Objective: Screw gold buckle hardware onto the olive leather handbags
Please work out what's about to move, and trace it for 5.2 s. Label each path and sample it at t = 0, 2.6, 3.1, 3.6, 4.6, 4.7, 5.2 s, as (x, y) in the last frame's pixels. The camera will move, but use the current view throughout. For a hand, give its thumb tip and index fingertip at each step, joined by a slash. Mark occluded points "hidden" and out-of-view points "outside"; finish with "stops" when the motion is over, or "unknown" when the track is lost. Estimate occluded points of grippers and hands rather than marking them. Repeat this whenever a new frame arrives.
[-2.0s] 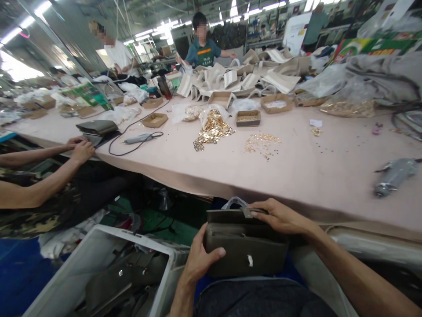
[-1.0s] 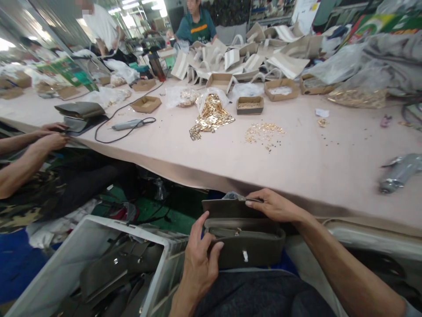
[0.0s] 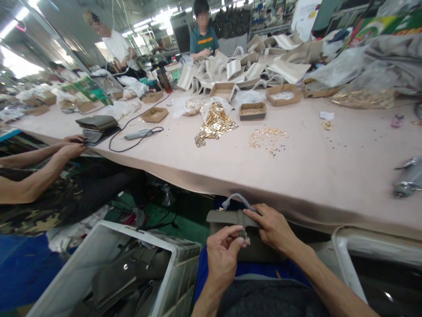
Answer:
olive leather handbag: (242, 236) hidden hidden (241, 229) (247, 226) stops
gold buckle front piece: hidden (323, 120) (308, 145) (299, 161) (245, 243) (244, 242) (244, 239)
right hand: (266, 227)/(245, 211) (325, 118)/(330, 124) (316, 146)/(312, 145) (303, 158)/(306, 161) (247, 232)/(244, 238) (247, 231)/(243, 238) (243, 246)/(247, 257)

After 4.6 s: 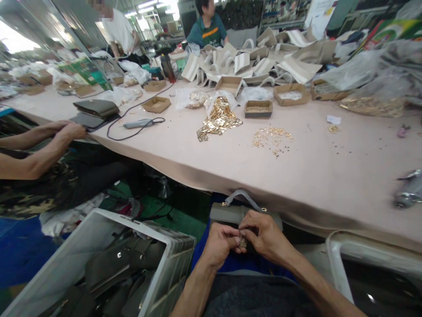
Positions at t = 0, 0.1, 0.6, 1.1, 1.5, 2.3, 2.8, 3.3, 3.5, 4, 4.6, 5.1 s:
olive leather handbag: (245, 225) (245, 225) (244, 227) (244, 227) (244, 229) (245, 229) (243, 227) (243, 224) (243, 225) (241, 229) (242, 231) (240, 233)
gold buckle front piece: (242, 241) (242, 241) (241, 237) (240, 239) (240, 241) (241, 242) (238, 244) (236, 232) (237, 233) (243, 219) (243, 222) (242, 224)
left hand: (245, 242)/(246, 238) (245, 241)/(248, 242) (245, 238)/(244, 240) (243, 237)/(241, 242) (243, 238)/(240, 241) (245, 239)/(241, 242) (242, 235)/(238, 240) (239, 229)/(233, 233) (239, 226)/(235, 234) (243, 222)/(244, 217) (241, 220)/(244, 224) (239, 221)/(243, 228)
right hand: (245, 231)/(241, 237) (245, 230)/(241, 236) (239, 244)/(243, 255) (238, 246)/(243, 259) (237, 246)/(241, 260) (240, 248)/(241, 261) (246, 252)/(236, 243) (244, 241)/(235, 238) (245, 237)/(235, 235) (244, 219)/(243, 223) (245, 220)/(244, 226) (244, 224)/(243, 231)

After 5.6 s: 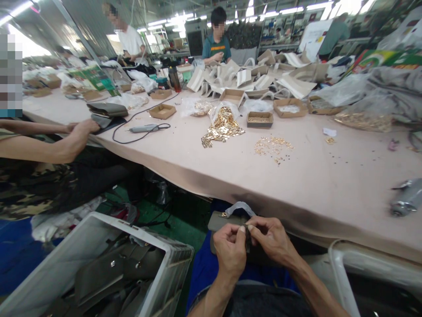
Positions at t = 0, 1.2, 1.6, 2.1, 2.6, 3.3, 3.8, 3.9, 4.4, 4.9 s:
olive leather handbag: (245, 238) (242, 242) (241, 243) (241, 241) (244, 239) (247, 249) (253, 280) (255, 292) (255, 283) (251, 262)
gold buckle front piece: (247, 228) (244, 229) (244, 229) (243, 229) (246, 225) (239, 217) (247, 220) (245, 217) (248, 223) (250, 220)
left hand: (244, 226)/(245, 235) (242, 228)/(243, 237) (240, 227)/(244, 238) (244, 236)/(245, 231) (249, 229)/(252, 235) (241, 223)/(244, 229) (249, 228)/(253, 234) (249, 224)/(252, 231) (250, 229)/(254, 236) (252, 225)/(256, 233)
right hand: (248, 227)/(248, 237) (246, 228)/(247, 238) (243, 228)/(247, 239) (245, 224)/(247, 233) (250, 216)/(250, 226) (271, 237)/(259, 236) (278, 238)/(272, 237) (277, 242)/(271, 243) (277, 246)/(272, 247) (257, 222)/(254, 212)

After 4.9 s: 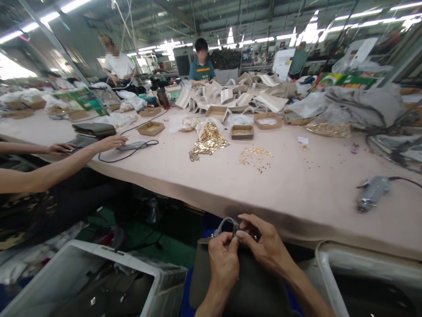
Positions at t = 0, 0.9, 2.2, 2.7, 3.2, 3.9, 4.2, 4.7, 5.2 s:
olive leather handbag: (237, 275) (228, 259) hidden hidden (219, 249) (231, 261) (233, 264) (235, 267) (235, 268)
gold buckle front piece: (235, 231) (227, 229) hidden hidden (217, 231) (225, 232) (228, 233) stops
gold slotted backing plate: hidden hidden hidden hidden (208, 196) (225, 229) (227, 231) stops
left hand: (238, 236)/(242, 243) (227, 229)/(231, 242) unknown
right hand: (241, 232)/(239, 222) (225, 222)/(228, 227) (209, 176)/(211, 180) (194, 160)/(194, 159) (207, 195)/(212, 198) (227, 224)/(226, 226) (228, 224)/(229, 226) (231, 225)/(231, 228) (231, 226)/(230, 228)

